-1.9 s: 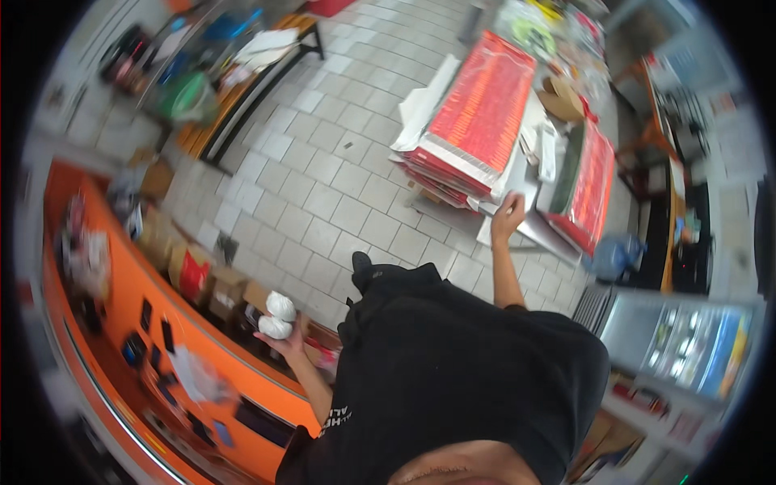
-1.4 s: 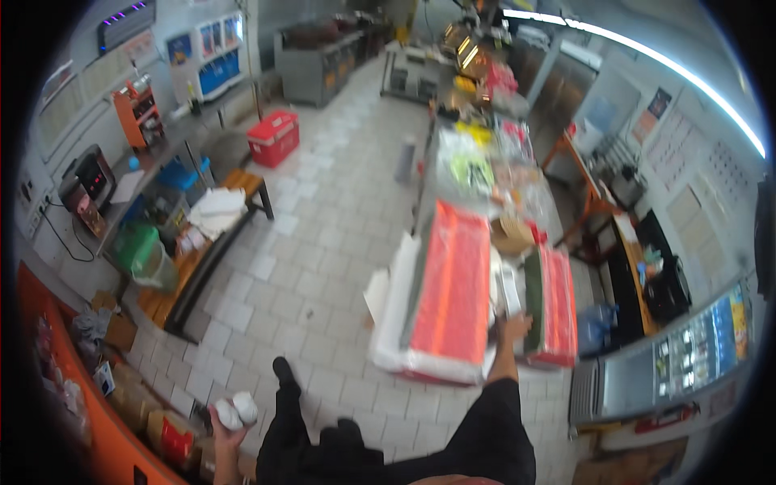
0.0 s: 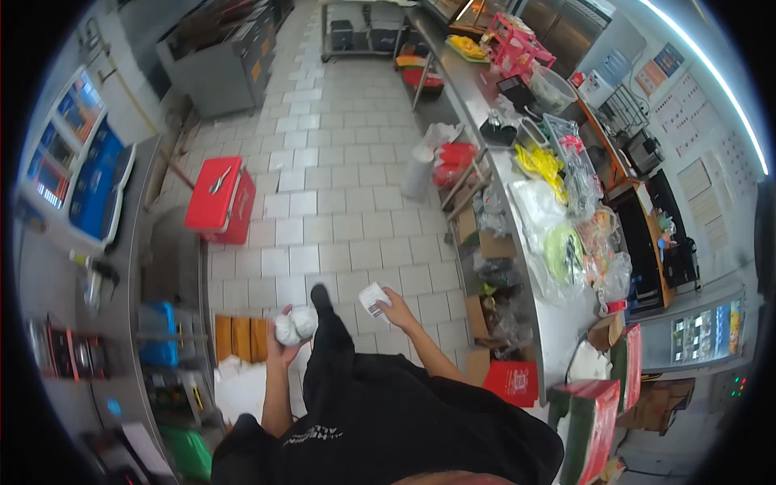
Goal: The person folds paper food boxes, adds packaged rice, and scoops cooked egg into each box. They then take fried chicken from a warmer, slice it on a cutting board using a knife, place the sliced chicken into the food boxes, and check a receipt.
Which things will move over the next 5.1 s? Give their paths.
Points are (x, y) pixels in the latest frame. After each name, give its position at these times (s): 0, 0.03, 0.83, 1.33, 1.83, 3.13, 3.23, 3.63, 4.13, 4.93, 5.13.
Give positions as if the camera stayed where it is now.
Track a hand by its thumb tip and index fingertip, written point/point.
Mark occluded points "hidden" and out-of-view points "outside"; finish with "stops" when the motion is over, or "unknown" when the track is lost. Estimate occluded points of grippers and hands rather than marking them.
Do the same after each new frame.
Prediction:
white wrapped rice ball: (286, 330) (282, 317) (407, 103) (439, 66) (451, 53) stops
white wrapped rice ball: (304, 320) (298, 309) (419, 119) (457, 81) (457, 56) stops
long white paper receipt: (375, 301) (369, 289) (430, 126) (470, 81) (483, 58) outside outside outside outside outside outside
left hand: (267, 318)/(290, 304) (264, 303)/(287, 290) (414, 94)/(414, 96) (441, 60)/(441, 62) (461, 46)/(463, 47) outside outside outside outside (393, 14)/(392, 18) outside/(382, 1)
right hand: (378, 299)/(377, 289) (374, 285)/(373, 278) (430, 117)/(427, 116) (468, 75)/(468, 78) (472, 50)/(476, 49) outside outside outside outside outside outside

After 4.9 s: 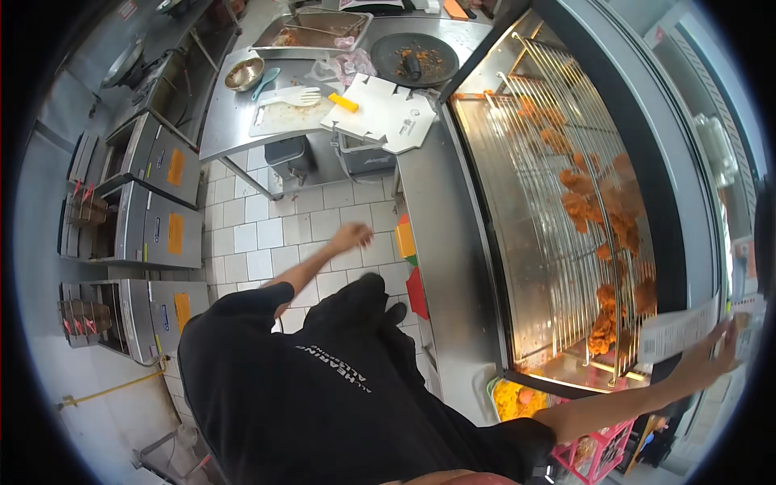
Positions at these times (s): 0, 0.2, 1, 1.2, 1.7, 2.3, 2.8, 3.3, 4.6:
clear plastic glove: (327, 72) (327, 72) (324, 58) (309, 61) (293, 71) (293, 71) (293, 71) (293, 71) hidden
yellow-handled knife: (343, 103) (343, 103) (343, 103) (343, 103) (333, 103) (326, 76) stops
blue and orange paper food box: (383, 113) (383, 113) (383, 113) (383, 113) (387, 122) (384, 118) (374, 115) (372, 220) (310, 372)
left hand: (371, 224)/(369, 233) (336, 128)/(338, 126) (318, 62)/(335, 62) (315, 75)/(319, 75) (327, 104)/(340, 99) (328, 79)/(332, 74) (359, 75)/(372, 85) (330, 186)/(352, 181) (263, 343)/(266, 362)
right hand: (724, 318)/(730, 317) (634, 302)/(623, 293) (335, 95)/(344, 92) (332, 109)/(355, 98) (335, 116)/(353, 107) (340, 113)/(350, 115) (327, 122)/(332, 116) (369, 216)/(371, 212) (288, 396)/(301, 391)

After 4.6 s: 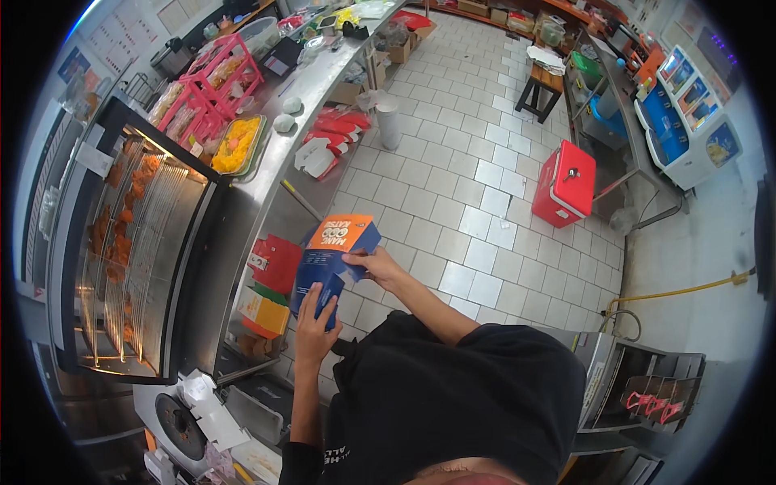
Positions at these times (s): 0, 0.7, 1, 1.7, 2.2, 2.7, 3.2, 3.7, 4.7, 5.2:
blue and orange paper food box: (332, 264) (326, 286) (319, 289) (332, 292) (346, 289) (339, 294) (320, 303) (288, 302) (309, 281) (292, 279)
left hand: (335, 317)/(336, 297) (300, 303)/(283, 295) (290, 313)/(269, 307) (309, 320)/(283, 310) (326, 319)/(294, 310) (314, 327)/(290, 316) (311, 313)/(290, 316) (300, 297)/(293, 293) (312, 302)/(317, 295) (319, 299)/(302, 283)
right hand: (344, 253)/(343, 250) (334, 276)/(331, 257) (334, 274)/(335, 249) (355, 247)/(350, 245) (374, 237)/(369, 232) (361, 253)/(358, 247) (348, 271)/(344, 261) (339, 259)/(348, 266) (313, 269)/(313, 270) (313, 255)/(310, 265)

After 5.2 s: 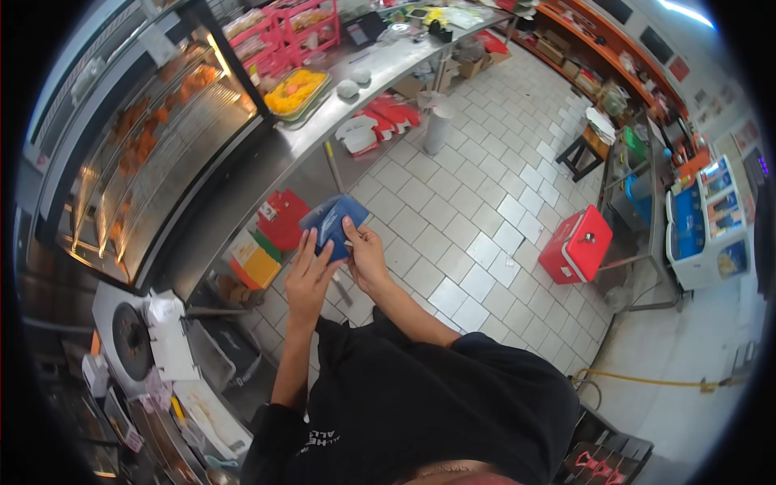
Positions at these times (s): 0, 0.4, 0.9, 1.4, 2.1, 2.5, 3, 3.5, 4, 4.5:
blue and orange paper food box: (333, 228) (318, 239) (253, 256) (200, 248) (218, 198) stops
blue and orange paper food box: (171, 341) (171, 341) (171, 341) (171, 341) (178, 338) (177, 337) (136, 306) (128, 295) (131, 311) (135, 302)
left hand: (338, 261)/(329, 239) (314, 261)/(304, 243) (252, 273)/(245, 267) (188, 257)/(180, 244) (181, 363)/(179, 382) (180, 369)/(178, 375) (149, 336)/(135, 324) (142, 320)/(129, 314) (143, 324)/(123, 318) (143, 323)/(122, 312)
right hand: (348, 217)/(340, 226) (326, 228)/(317, 236) (258, 238)/(256, 243) (198, 240)/(200, 234) (212, 191)/(222, 185) (223, 241)/(219, 235) (150, 296)/(151, 299) (133, 290)/(132, 296) (130, 295)/(132, 303) (132, 284)/(135, 279)

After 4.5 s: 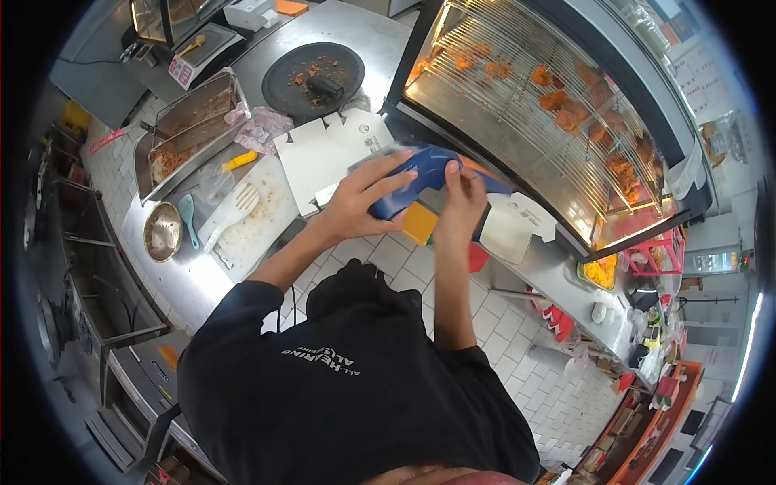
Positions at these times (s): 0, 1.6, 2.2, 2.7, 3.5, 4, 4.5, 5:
blue and orange paper food box: (424, 179) (426, 175) (435, 179) (496, 240) (556, 425) (576, 450) (597, 434) (599, 415)
left hand: (400, 207)/(418, 176) (381, 157)/(376, 128) (397, 168)/(386, 140) (462, 230)/(453, 196) (546, 437)/(558, 424) (572, 454)/(572, 446) (586, 446)/(597, 442) (591, 426)/(598, 418)
right hand: (445, 165)/(448, 162) (467, 170)/(470, 165) (483, 182)/(470, 178) (508, 249)/(509, 240) (540, 456)/(534, 449) (572, 458)/(570, 456) (601, 436)/(601, 430) (609, 412)/(605, 406)

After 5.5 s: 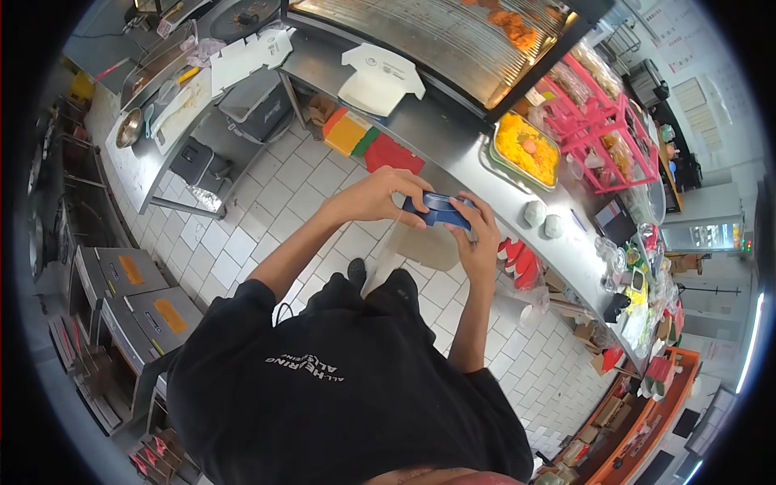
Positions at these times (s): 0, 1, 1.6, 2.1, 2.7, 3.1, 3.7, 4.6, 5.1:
white wrapped rice ball: (533, 213) (533, 213) (535, 214) (501, 211) (364, 93) (372, 92) (383, 87) stops
white wrapped rice ball: (553, 226) (553, 226) (548, 229) (523, 229) (430, 123) (423, 121) stops
blue and orange paper food box: (434, 218) (440, 121) stops
left hand: (422, 224)/(420, 206) (375, 146)/(375, 148) (539, 223)/(526, 205) (499, 221)/(499, 195) (380, 107)/(376, 80) (380, 100)/(372, 76) (468, 130)/(467, 125) (500, 150)/(501, 150) (499, 153)/(497, 148)
right hand: (443, 225)/(454, 202) (479, 180)/(484, 187) (542, 227)/(558, 226) (520, 220)/(524, 224) (432, 120)/(445, 119) (546, 153)/(546, 155) (526, 148)/(529, 152) (529, 145)/(527, 147) (526, 147)/(523, 150)

